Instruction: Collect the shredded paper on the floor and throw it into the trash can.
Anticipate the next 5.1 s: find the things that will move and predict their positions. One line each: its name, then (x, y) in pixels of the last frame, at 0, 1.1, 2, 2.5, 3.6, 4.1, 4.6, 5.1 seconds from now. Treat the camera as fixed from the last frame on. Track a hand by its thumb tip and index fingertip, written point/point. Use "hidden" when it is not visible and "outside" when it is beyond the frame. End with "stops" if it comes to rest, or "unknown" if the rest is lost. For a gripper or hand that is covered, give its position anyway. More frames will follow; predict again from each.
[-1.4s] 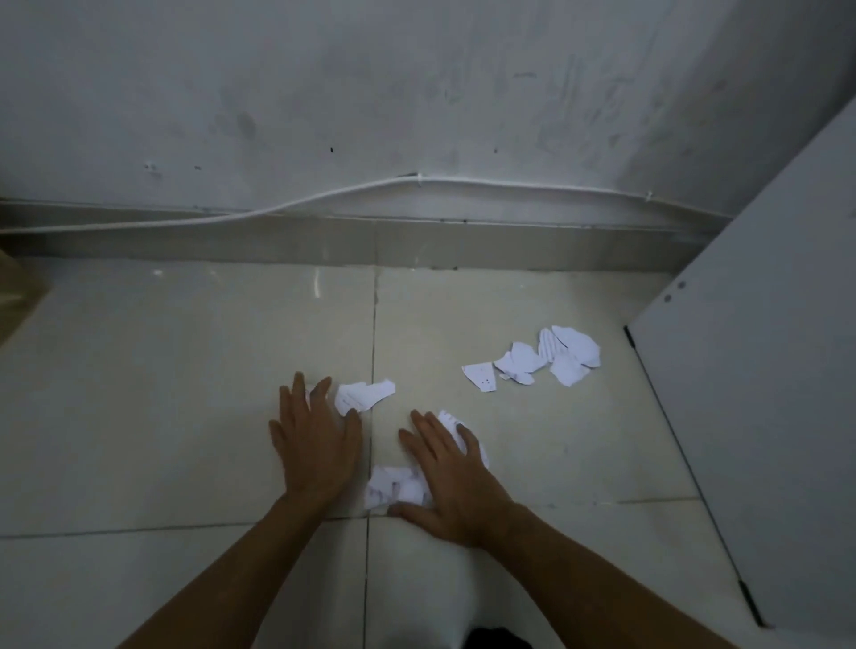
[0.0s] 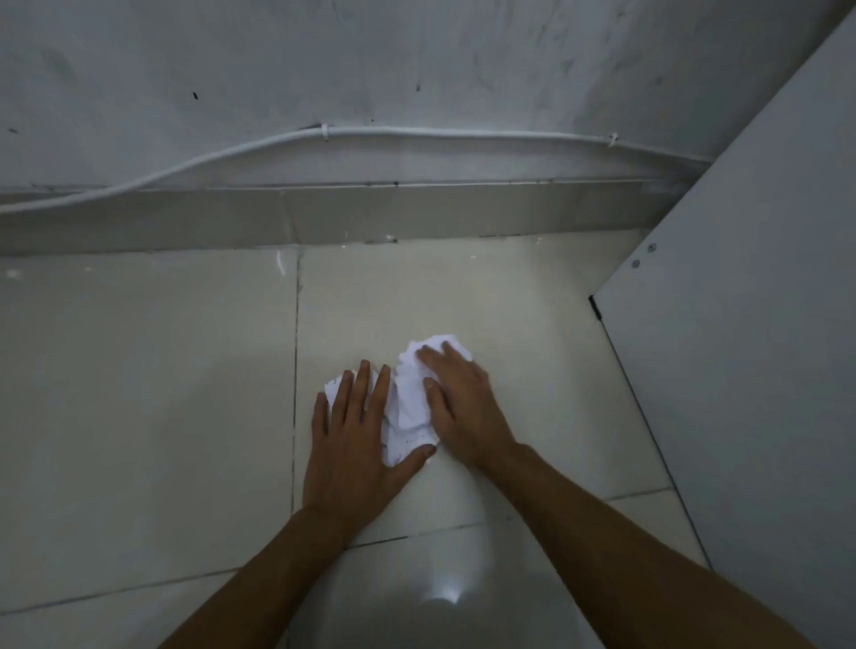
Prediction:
white paper scraps: (401, 399) (383, 438) (378, 446) (371, 434) (357, 437) (358, 449) (341, 459) outside
left hand: (429, 442)/(388, 373) (399, 438)/(379, 369) (373, 414)/(359, 367) (343, 410)/(335, 362) (283, 414)/(309, 387) (276, 458)/(287, 432) (281, 477)/(288, 454) outside
right hand: (429, 379)/(422, 352) (369, 456)/(393, 368) (334, 512)/(341, 409) (331, 481)/(338, 408) (346, 421)/(353, 424) (346, 446)/(355, 441) (344, 468)/(337, 452) outside/(14, 476)

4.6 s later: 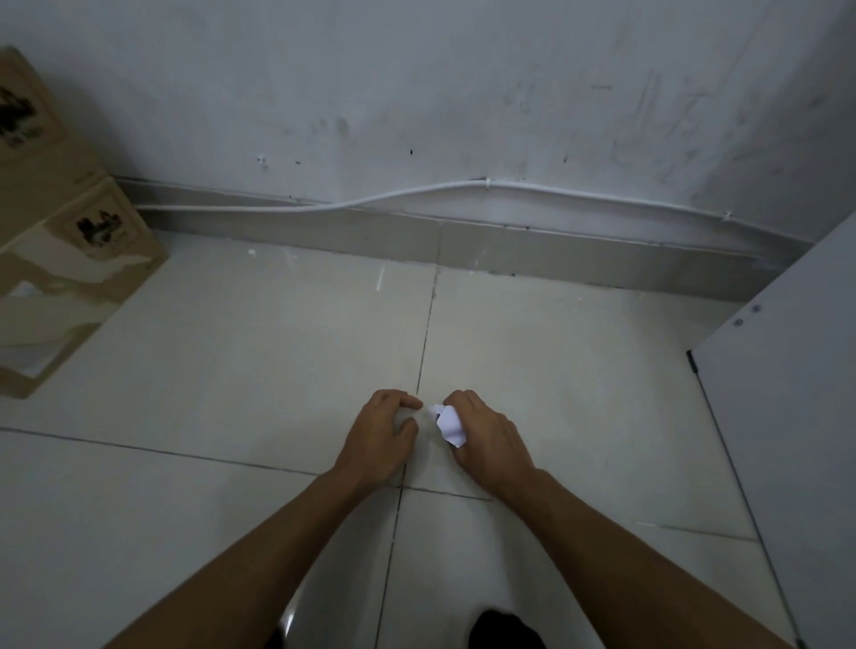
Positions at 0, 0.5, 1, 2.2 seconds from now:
white paper scraps: (451, 424) (278, 343) outside hidden
left hand: (410, 420)/(416, 407) (205, 391)/(219, 371) outside unknown
right hand: (453, 431)/(448, 419) (266, 336)/(283, 353) outside unknown

